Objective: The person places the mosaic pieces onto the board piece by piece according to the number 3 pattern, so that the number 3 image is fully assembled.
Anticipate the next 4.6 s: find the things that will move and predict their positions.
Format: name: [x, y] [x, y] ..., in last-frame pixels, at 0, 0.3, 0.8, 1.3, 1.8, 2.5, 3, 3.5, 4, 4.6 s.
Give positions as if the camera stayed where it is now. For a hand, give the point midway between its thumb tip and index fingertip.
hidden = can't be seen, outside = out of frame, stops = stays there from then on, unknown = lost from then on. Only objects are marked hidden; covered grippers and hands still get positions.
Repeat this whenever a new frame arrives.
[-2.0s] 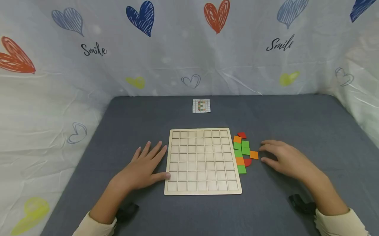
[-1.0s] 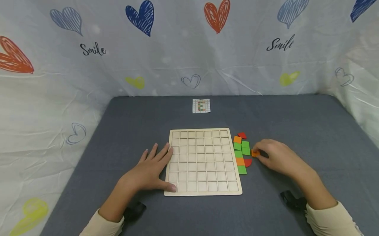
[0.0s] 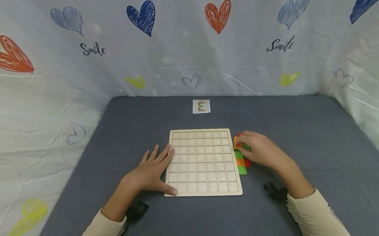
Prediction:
orange square tile: [238, 146] [232, 145] [222, 143] [213, 142] [209, 142] stops
right hand: [236, 149] [229, 148] [219, 146] [211, 145] [208, 144] [208, 143] [209, 143] [227, 137] [243, 141] [247, 144]

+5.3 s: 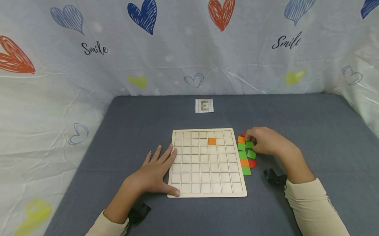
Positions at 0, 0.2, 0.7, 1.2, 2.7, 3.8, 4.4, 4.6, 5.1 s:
green square tile: [249, 144] [250, 144] [249, 143] [245, 141] [217, 142] [206, 142] stops
right hand: [251, 145] [251, 145] [250, 144] [246, 143] [217, 143] [206, 143] stops

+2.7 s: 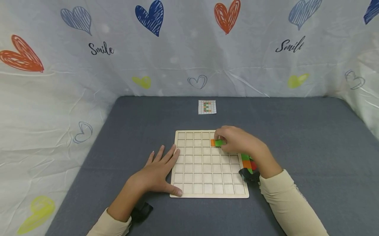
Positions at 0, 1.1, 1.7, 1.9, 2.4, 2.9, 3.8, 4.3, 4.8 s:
green square tile: [220, 143] [209, 142] stops
right hand: [220, 144] [210, 144] [207, 144] [207, 144] [208, 145] [225, 136] [247, 135] stops

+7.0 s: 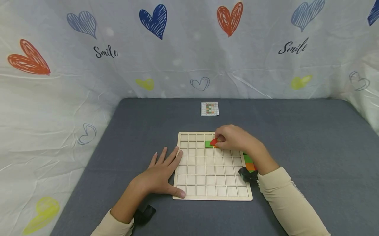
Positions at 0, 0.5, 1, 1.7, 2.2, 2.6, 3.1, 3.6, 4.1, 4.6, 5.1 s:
red quarter-circle tile: [214, 142] [205, 143] [201, 143] stops
right hand: [216, 144] [208, 144] [203, 145] [201, 146] [203, 146] [207, 146] [218, 147] unknown

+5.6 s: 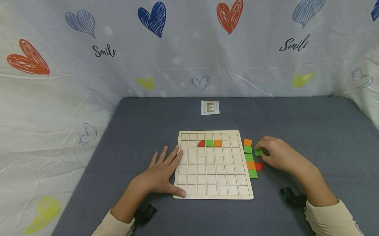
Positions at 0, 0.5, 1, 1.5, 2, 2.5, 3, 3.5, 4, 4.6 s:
green square tile: [259, 152] [256, 151] [244, 149] [231, 148] [217, 150] [206, 150] [202, 151] stops
right hand: [258, 155] [255, 153] [242, 151] [229, 151] [215, 151] [205, 153] stops

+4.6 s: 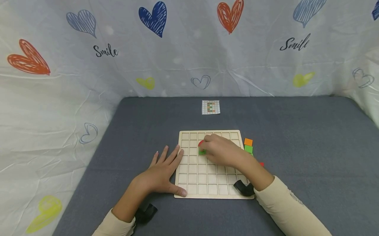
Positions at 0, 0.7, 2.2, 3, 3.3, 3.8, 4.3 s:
orange square tile: [249, 142] hidden [248, 141] [249, 141] [250, 141] [247, 142] [236, 145]
right hand: [205, 153] [233, 152] [247, 144] [249, 144] [249, 143] [246, 144] [234, 148]

